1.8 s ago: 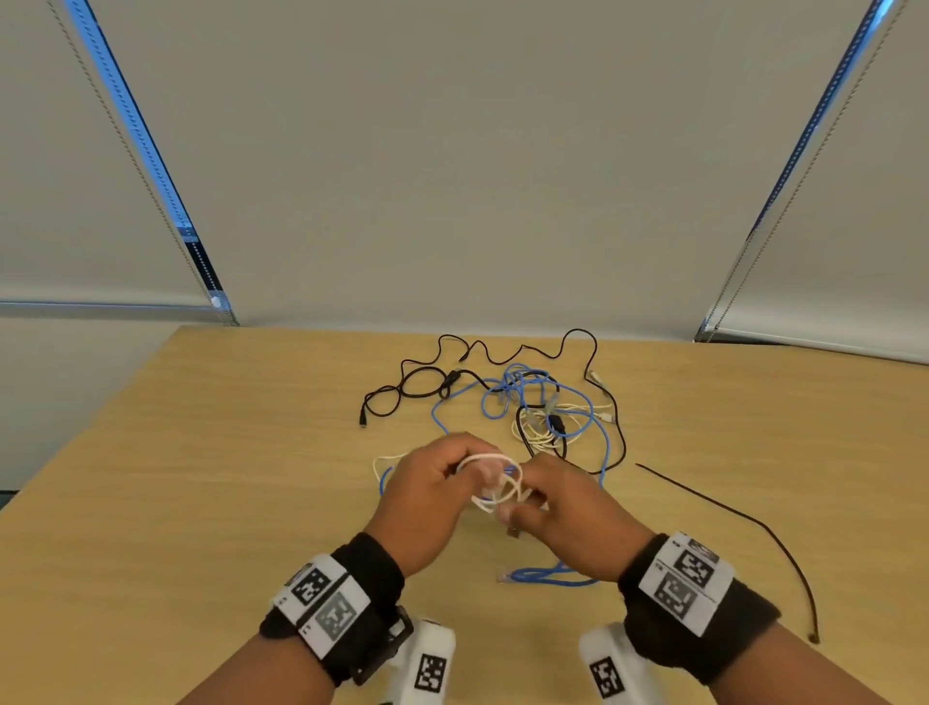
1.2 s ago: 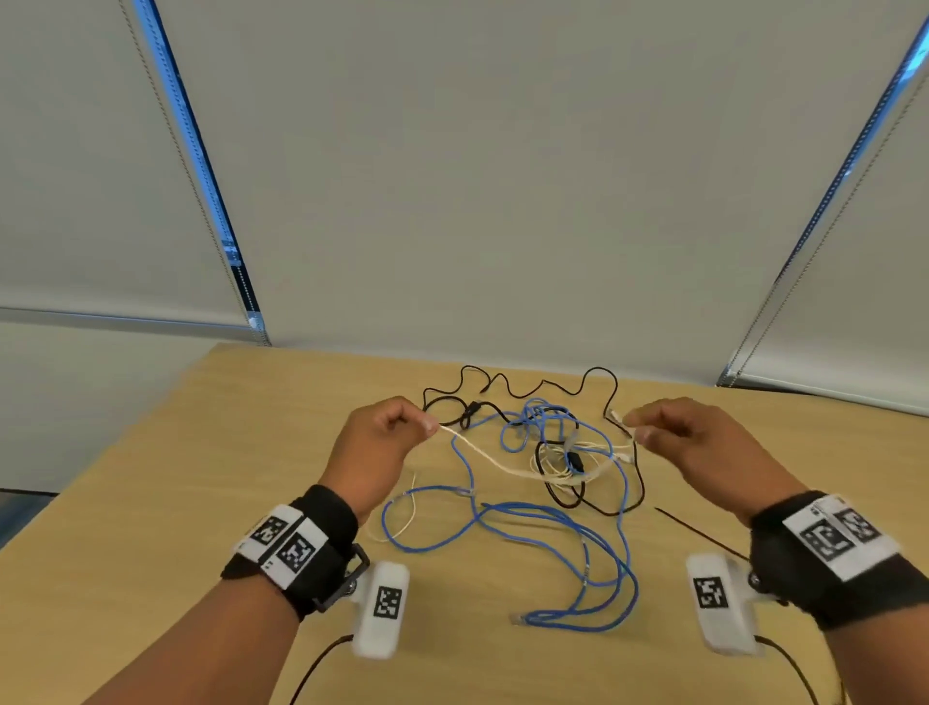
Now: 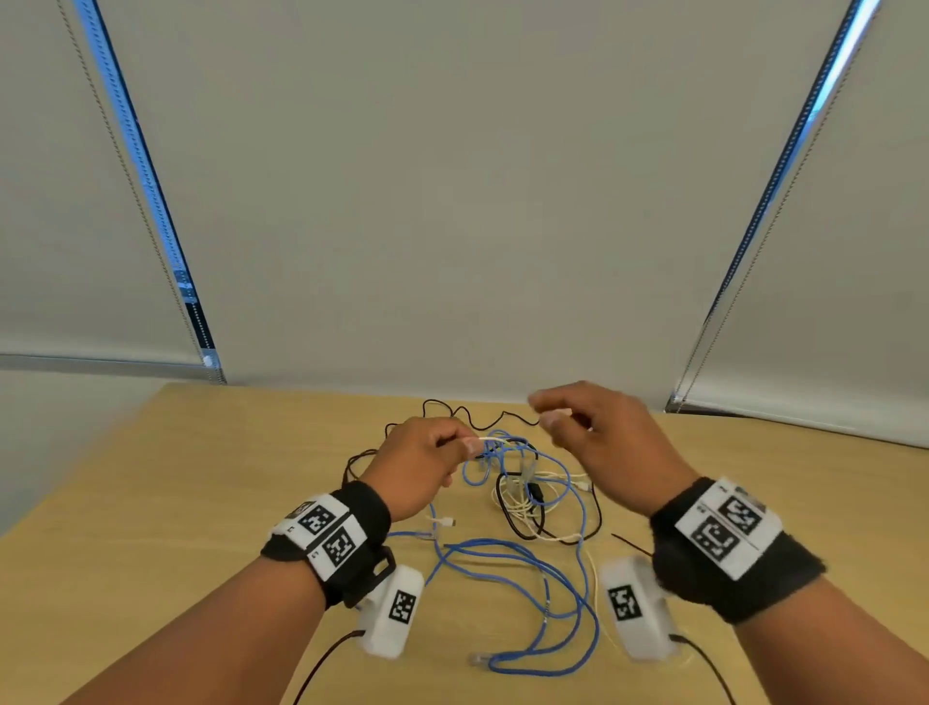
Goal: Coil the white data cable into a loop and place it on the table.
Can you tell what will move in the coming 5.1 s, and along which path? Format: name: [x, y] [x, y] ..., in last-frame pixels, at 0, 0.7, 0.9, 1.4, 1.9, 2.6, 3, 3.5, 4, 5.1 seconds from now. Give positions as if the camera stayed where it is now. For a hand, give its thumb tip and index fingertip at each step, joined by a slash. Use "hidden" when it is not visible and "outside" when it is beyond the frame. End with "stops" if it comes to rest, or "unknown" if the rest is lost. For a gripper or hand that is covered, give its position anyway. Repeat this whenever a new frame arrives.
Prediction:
white data cable: [501, 439] [529, 390] [501, 407] [518, 439] [460, 446] [450, 406] [527, 438] [470, 401] [519, 460] [494, 499]
left hand: [475, 441]/[480, 456] [447, 418]/[457, 436] [436, 365]/[456, 375] [496, 456]/[506, 491] [439, 405]/[462, 407] [433, 369]/[456, 357] [510, 437]/[538, 462] [462, 396]/[486, 376] [506, 458]/[523, 484] [497, 500]/[502, 520]
right hand: [544, 413]/[527, 400] [589, 371]/[584, 389] [518, 452]/[519, 476] [543, 412]/[533, 430] [491, 481]/[486, 500] [497, 492]/[486, 493] [553, 393]/[546, 407] [500, 503]/[473, 501] [554, 424]/[543, 432] [507, 479]/[510, 492]

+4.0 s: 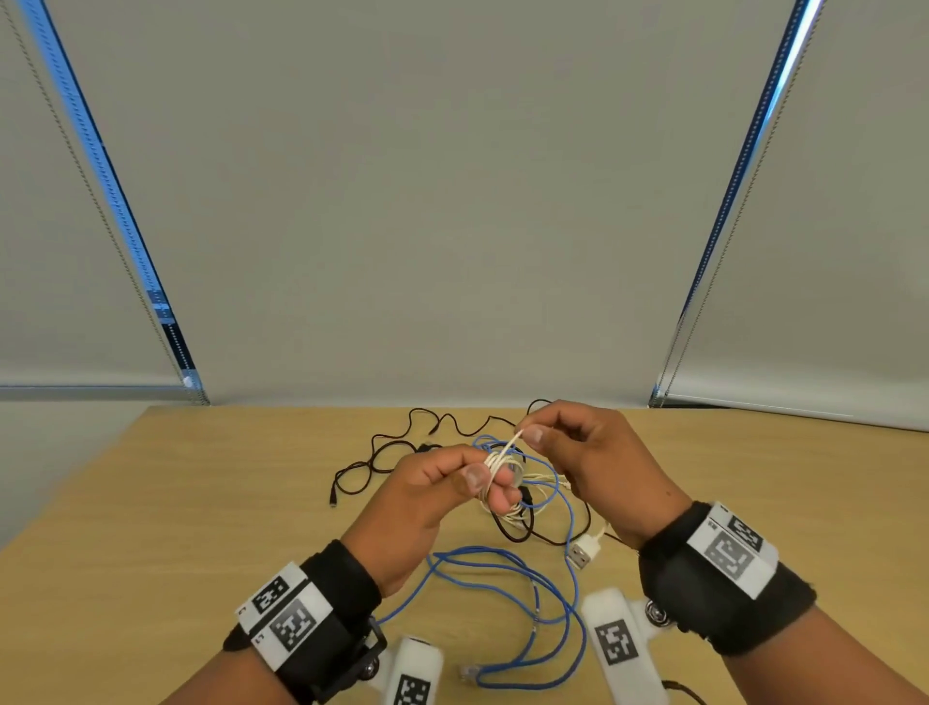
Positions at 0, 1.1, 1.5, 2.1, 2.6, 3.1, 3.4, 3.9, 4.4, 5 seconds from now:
white data cable: [496, 465] [474, 506] [482, 517] [484, 516] [479, 499] [465, 498] [478, 500] [464, 505] [449, 506] [469, 532]
left hand: [483, 464]/[502, 489] [478, 506]/[483, 525] [474, 495]/[491, 500] [473, 502]/[488, 517] [470, 489]/[485, 503] [453, 485]/[472, 496] [466, 489]/[487, 495] [453, 488]/[469, 495] [434, 490]/[445, 487] [469, 514]/[476, 516]
right hand: [529, 428]/[519, 436] [486, 485]/[490, 498] [487, 479]/[489, 494] [503, 485]/[497, 496] [508, 467]/[498, 460] [490, 486]/[480, 495] [505, 470]/[497, 479] [486, 496]/[459, 502] [480, 534]/[461, 525] [492, 489]/[489, 509]

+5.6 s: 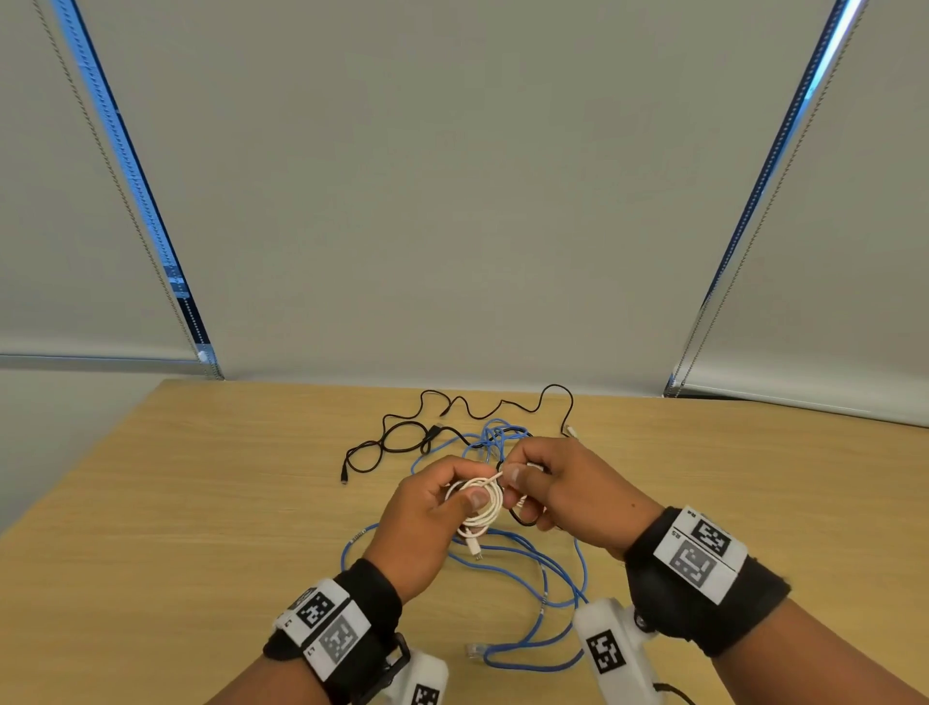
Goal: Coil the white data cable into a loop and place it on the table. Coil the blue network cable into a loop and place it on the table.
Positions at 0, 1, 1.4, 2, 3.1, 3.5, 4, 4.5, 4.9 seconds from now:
white data cable: [478, 506] [477, 513] [487, 497] [483, 497] [504, 506] [487, 526] [363, 522] [302, 517] [306, 514]
dark blue network cable: [520, 557] [520, 557] [520, 557] [520, 557] [520, 557] [520, 557] [520, 557] [405, 534] [432, 505]
left hand: [483, 491]/[497, 476] [468, 490]/[494, 487] [479, 473]/[502, 457] [473, 468]/[488, 460] [490, 491]/[502, 494] [477, 508]/[486, 514] [353, 518]/[365, 508] [279, 516]/[278, 499] [451, 524]/[445, 494]
right hand: [507, 469]/[503, 488] [511, 501]/[507, 512] [508, 474]/[498, 472] [487, 485]/[486, 486] [513, 481]/[505, 478] [493, 485]/[499, 512] [488, 540]/[476, 548] [478, 537]/[487, 555] [505, 455]/[509, 475]

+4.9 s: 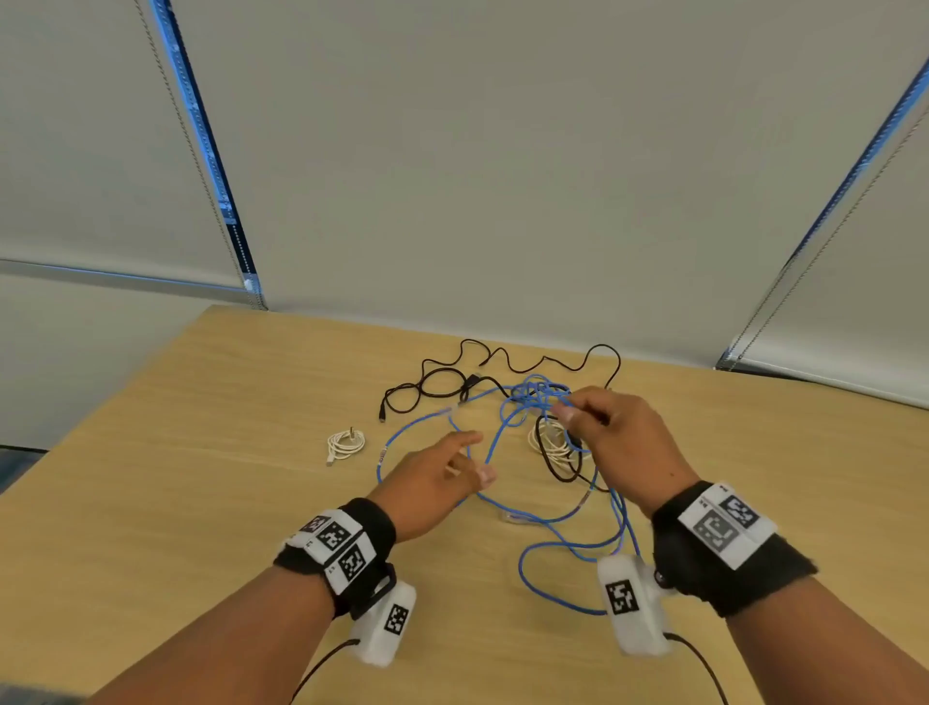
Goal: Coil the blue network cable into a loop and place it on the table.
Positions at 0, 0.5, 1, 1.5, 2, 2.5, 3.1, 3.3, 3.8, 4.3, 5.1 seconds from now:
dark blue network cable: [544, 436] [618, 470] [669, 381] [640, 474] [753, 410] hidden [678, 461] [715, 483] [694, 508] [754, 357] [703, 501]
left hand: [496, 469]/[489, 440] [528, 441]/[531, 463] [490, 413]/[500, 437] [460, 330]/[498, 328] [561, 415]/[572, 462] [550, 399]/[535, 451] [520, 351]/[521, 379] [527, 418]/[505, 440] [524, 440]/[522, 470] [495, 261]/[506, 299] [468, 355]/[441, 351]
right hand: [559, 406]/[561, 427] [560, 441]/[553, 389] [662, 371]/[649, 385] [576, 480]/[553, 471] [593, 421]/[593, 423] [586, 427]/[588, 434] [573, 475]/[546, 450] [720, 369]/[686, 369] [733, 368]/[748, 337] [634, 408]/[644, 419] [664, 435]/[674, 458]

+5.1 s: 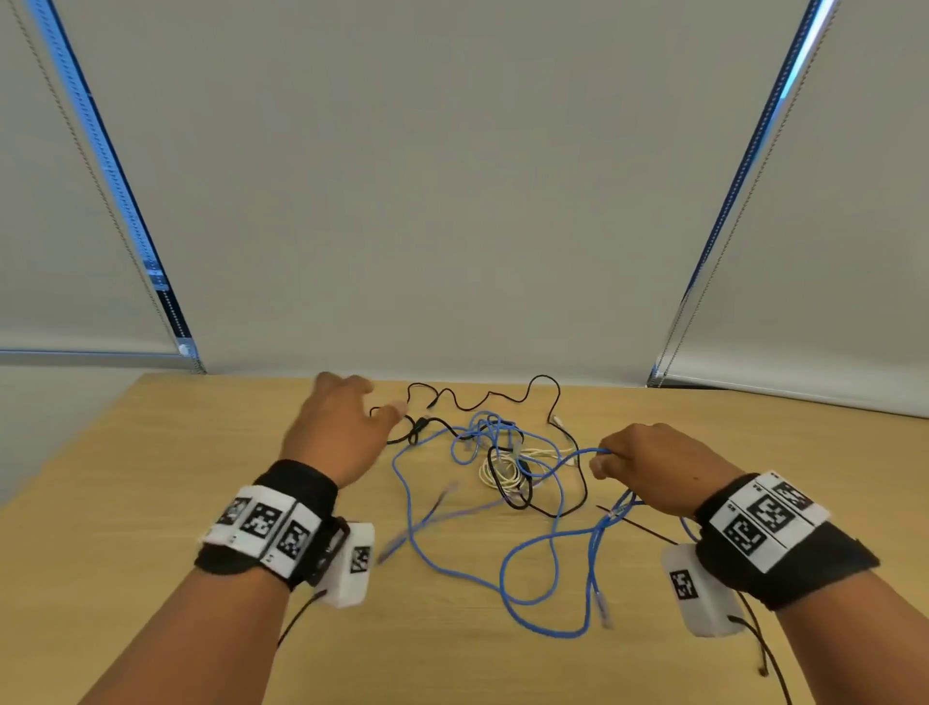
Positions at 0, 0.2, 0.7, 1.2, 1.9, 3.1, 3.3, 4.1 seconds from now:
dark blue network cable: [588, 516] [562, 507] [549, 417] [513, 431] [508, 435] [490, 391] [483, 396] [511, 411]
left hand: [402, 403]/[378, 402] [546, 454]/[555, 413] [447, 360]/[448, 383] [451, 395]/[474, 399] [408, 417]/[415, 380] [402, 356]/[405, 371] [371, 365]/[379, 379] [461, 408]/[469, 427]
right hand: [590, 458]/[601, 478] [549, 456]/[572, 479] [603, 462]/[640, 473] [582, 442]/[558, 408] [553, 479]/[560, 501] [569, 426]/[590, 452] [598, 427]/[599, 458] [559, 405]/[532, 415]

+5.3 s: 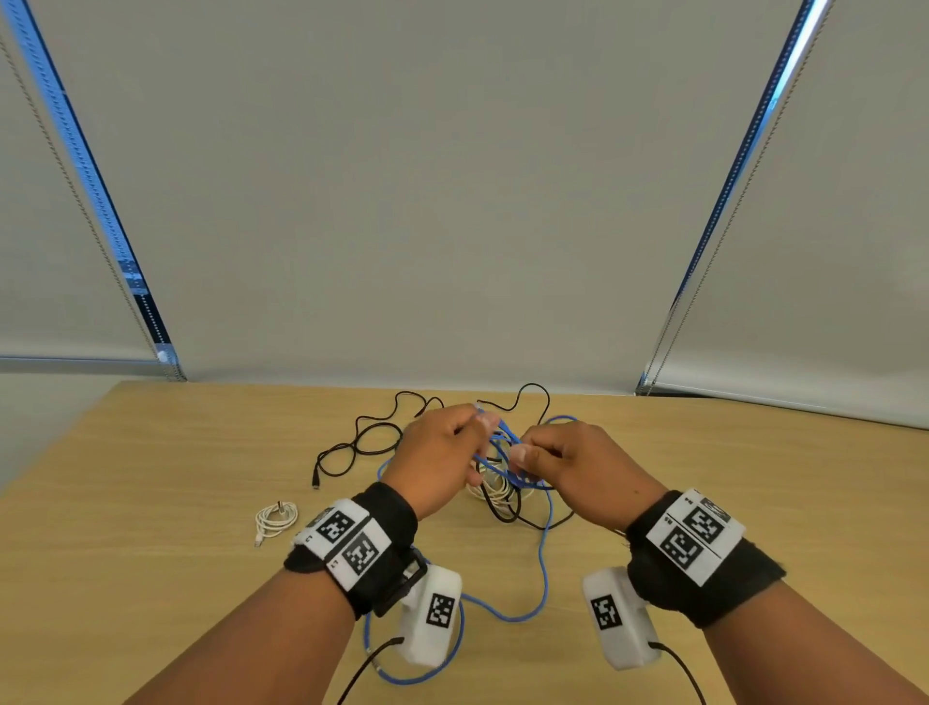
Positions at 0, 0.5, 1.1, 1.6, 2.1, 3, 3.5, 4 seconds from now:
dark blue network cable: [505, 443] [489, 441] [497, 442] [470, 505] [531, 430] [480, 492] [490, 487] [478, 524]
left hand: [483, 408]/[489, 440] [457, 410]/[458, 436] [424, 381]/[448, 368] [381, 400]/[399, 391] [452, 380]/[467, 361] [468, 498]/[472, 528] [419, 496]/[445, 497] [448, 504]/[460, 520]
right hand: [512, 449]/[531, 475] [569, 431]/[565, 460] [516, 498]/[508, 502] [597, 484]/[587, 479] [521, 446]/[514, 471] [525, 440]/[522, 440] [569, 422]/[567, 438] [578, 436]/[543, 431]

